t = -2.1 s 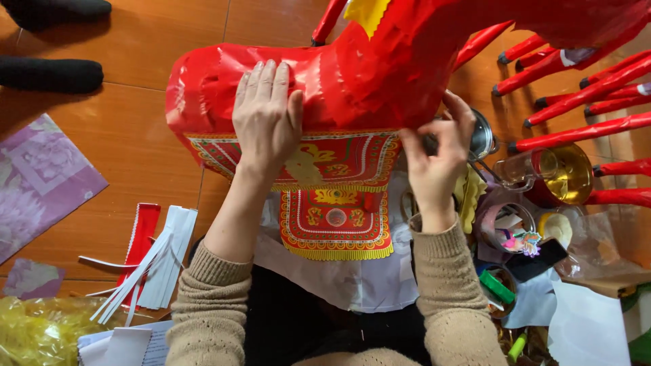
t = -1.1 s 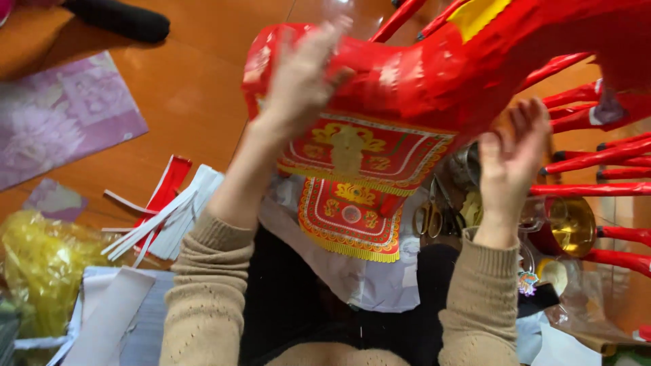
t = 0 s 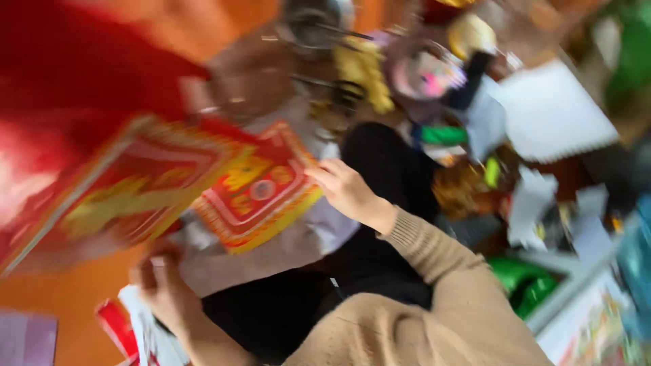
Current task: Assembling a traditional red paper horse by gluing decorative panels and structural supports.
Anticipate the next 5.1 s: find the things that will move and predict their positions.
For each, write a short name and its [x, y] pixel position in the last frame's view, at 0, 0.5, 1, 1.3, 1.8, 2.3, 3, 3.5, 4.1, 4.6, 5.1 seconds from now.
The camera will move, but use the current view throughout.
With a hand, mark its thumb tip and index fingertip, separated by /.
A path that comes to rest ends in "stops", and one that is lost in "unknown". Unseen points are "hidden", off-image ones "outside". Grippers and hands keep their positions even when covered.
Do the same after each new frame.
pink and green paper saddle cutout with white back: [531, 203] [531, 203] [534, 192] [545, 186] [283, 194] [235, 209] [232, 205] [232, 203] [232, 197] [240, 196] [242, 193]
thin glue stick: hidden [327, 28] [327, 28] [327, 28] [327, 28] [317, 26] [311, 22] [312, 23] [311, 63] [241, 185] [236, 184]
left hand: [152, 256]/[152, 252] [250, 228]/[252, 223] [253, 231]/[254, 226] [260, 242]/[262, 236] [276, 219]/[271, 204] [223, 214]/[221, 205] [214, 206]/[220, 203] [219, 204]/[221, 201] [226, 204]/[218, 198] [242, 207]/[237, 198] [243, 207]/[239, 201]
right hand: [319, 177]/[307, 170] [456, 170]/[457, 173] [517, 212]/[510, 216] [521, 198]/[523, 206] [287, 192]/[288, 195] [339, 22]/[335, 24] [335, 43]/[334, 42] [336, 31]/[333, 28] [348, 92]/[341, 82] [285, 199]/[265, 185] [262, 204]/[255, 190]

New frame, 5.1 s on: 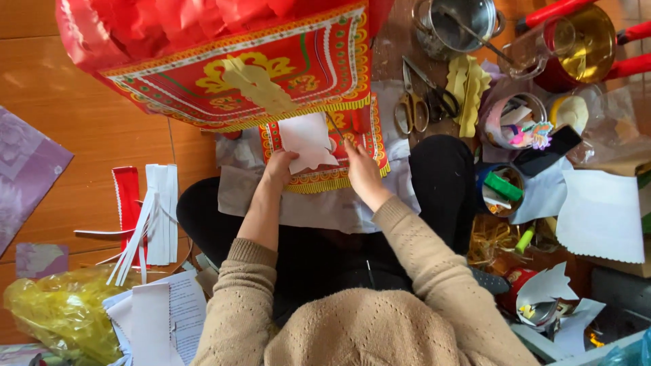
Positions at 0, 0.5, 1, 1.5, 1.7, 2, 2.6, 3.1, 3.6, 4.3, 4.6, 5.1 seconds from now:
pink and green paper saddle cutout with white back: [307, 141] [308, 137] [307, 142] [306, 139] [307, 139] [308, 138] [303, 137] [309, 143] [321, 177] [168, 88] outside outside
thin glue stick: [338, 130] [330, 136] [323, 140] [312, 129] [351, 125] [347, 130] [338, 139] [463, 66] [463, 49] stops
left hand: [300, 155]/[296, 147] [296, 140]/[286, 144] [301, 150]/[297, 149] [303, 149]/[296, 150] [298, 149]/[293, 147] [300, 148]/[293, 148] [298, 148]/[293, 146] [302, 151]/[302, 148] [300, 185]/[305, 179] [140, 81]/[110, 61] outside outside
right hand: [345, 160]/[342, 144] [351, 210]/[343, 198] [341, 169]/[338, 149] [331, 156]/[319, 135] [355, 161]/[346, 134] [367, 172]/[353, 162] [361, 176]/[354, 151] [478, 96]/[474, 88] [365, 166]/[338, 149] [211, 28]/outside outside outside

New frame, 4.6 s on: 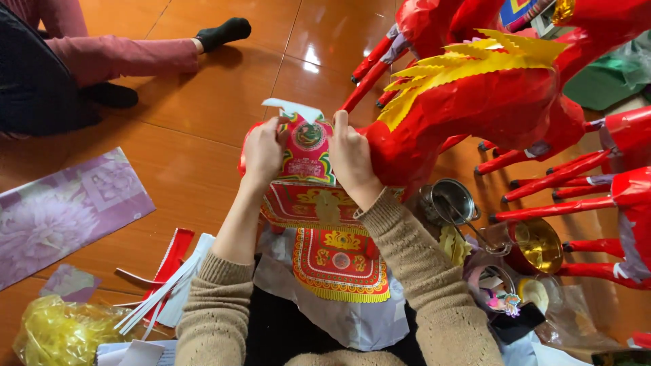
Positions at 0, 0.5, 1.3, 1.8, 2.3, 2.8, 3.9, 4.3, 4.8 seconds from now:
pink and green paper saddle cutout with white back: [306, 142] [312, 144] [307, 150] [314, 148] [314, 152] [314, 150] [314, 158] stops
narrow white paper strips: [158, 298] [158, 298] [158, 298] hidden hidden hidden hidden [146, 308] [151, 300]
bunch of long white paper strips: [162, 299] [162, 299] [162, 299] hidden hidden hidden hidden [150, 308] [155, 301]
left hand: [289, 133]/[287, 123] [288, 140]/[290, 129] [283, 140]/[282, 123] [309, 164]/[300, 134] [303, 197]/[299, 139] [284, 191]/[278, 138] [208, 205]/[193, 184] [194, 257]/[193, 255] [201, 260]/[197, 261]
right hand: [333, 137]/[334, 127] [331, 147]/[333, 139] [296, 106]/[301, 127] [313, 173]/[325, 141] [325, 193]/[330, 152] [325, 212]/[309, 197] [368, 271]/[365, 261] [367, 298]/[361, 288] [358, 298]/[352, 286]

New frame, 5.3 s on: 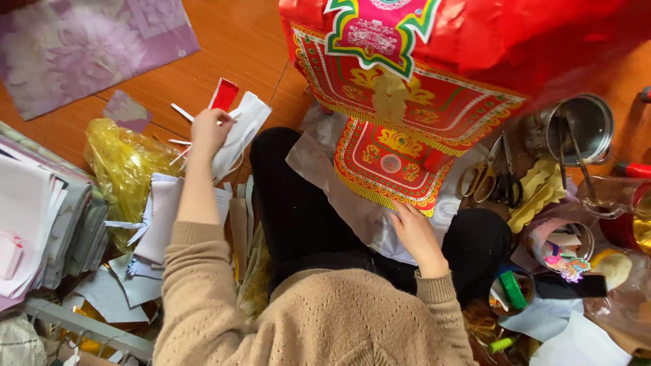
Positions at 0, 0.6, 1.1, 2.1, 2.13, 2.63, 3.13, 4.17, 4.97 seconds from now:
narrow white paper strips: [193, 147] [282, 93] [428, 109] [571, 63] [567, 57] [540, 24] [538, 16] outside outside
bunch of long white paper strips: [195, 149] [283, 130] [456, 163] [205, 90] [211, 95] [205, 105] [199, 113] stops
left hand: [233, 125]/[232, 121] [308, 106]/[323, 88] [568, 168]/[618, 96] [217, 130]/[202, 118] [207, 136]/[188, 125] [332, 86]/[327, 12] unknown
right hand: [390, 216]/[388, 199] [404, 236]/[397, 228] [604, 163]/[625, 165] outside outside outside unknown

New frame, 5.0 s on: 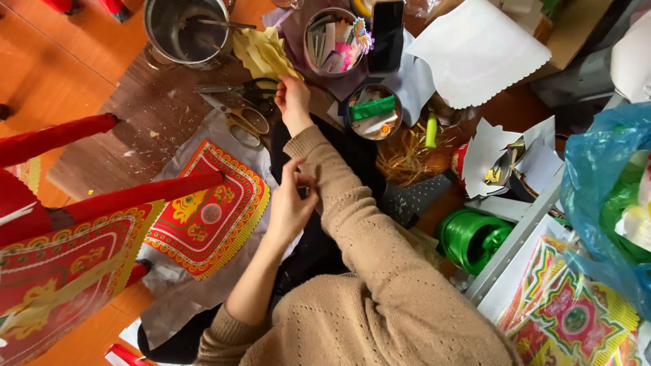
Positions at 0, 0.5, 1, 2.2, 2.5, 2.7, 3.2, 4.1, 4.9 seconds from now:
small colorful wing-shaped paper cutout: [357, 41] [361, 31] [360, 26] [202, 203] [199, 176] [139, 41] [148, 46] outside hidden
left hand: [314, 195]/[305, 160] [354, 218]/[354, 194] [327, 218]/[327, 204] [224, 205]/[196, 190] [209, 208]/[181, 194] [208, 220]/[192, 211] [204, 230]/[202, 221] [114, 263]/[95, 263] unknown
right hand: [279, 73]/[283, 79] [330, 41]/[325, 38] [363, 33]/[374, 27] [231, 189]/[206, 181] [216, 163]/[210, 160] [168, 31]/[171, 29] [165, 40]/[168, 43] [95, 288]/[79, 288] outside

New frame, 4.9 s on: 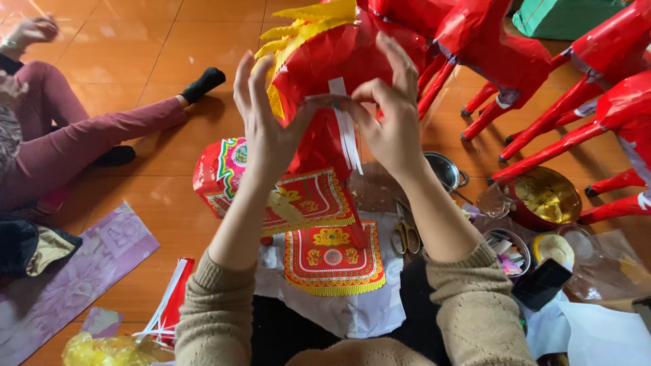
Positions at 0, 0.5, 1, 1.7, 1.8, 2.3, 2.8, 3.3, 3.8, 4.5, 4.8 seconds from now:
red paper horse with yellow mane: [305, 158] [305, 158] [305, 158] [305, 158] [305, 158] [305, 158] [305, 158] [305, 158] [305, 158] [299, 169] [322, 163]
small colorful wing-shaped paper cutout: [328, 101] [326, 79] [325, 82] [325, 83] [326, 82] [321, 81] [319, 82] hidden hidden [324, 86] [324, 86]
small colorful wing-shaped paper cutout: hidden hidden hidden hidden hidden hidden [326, 92] [427, 248] [516, 266] [497, 263] [497, 263]
left hand: [313, 101]/[273, 60] [316, 73]/[262, 6] [317, 70]/[268, 1] [308, 68]/outside [308, 67]/[272, 6] [295, 69]/[275, 22] [293, 84]/[264, 27] [285, 222]/[285, 227] [317, 257]/[317, 252] [349, 220]/[352, 229] [372, 242]/[365, 234]
right hand: [345, 99]/[356, 101] [342, 85]/[360, 82] [343, 82]/[376, 25] [331, 94]/[370, 37] [331, 93]/[371, 36] [352, 87]/[381, 37] [331, 110]/[336, 108] [439, 257]/[438, 255] [525, 272]/[527, 277] [381, 181]/[376, 175] [330, 143]/[325, 142]

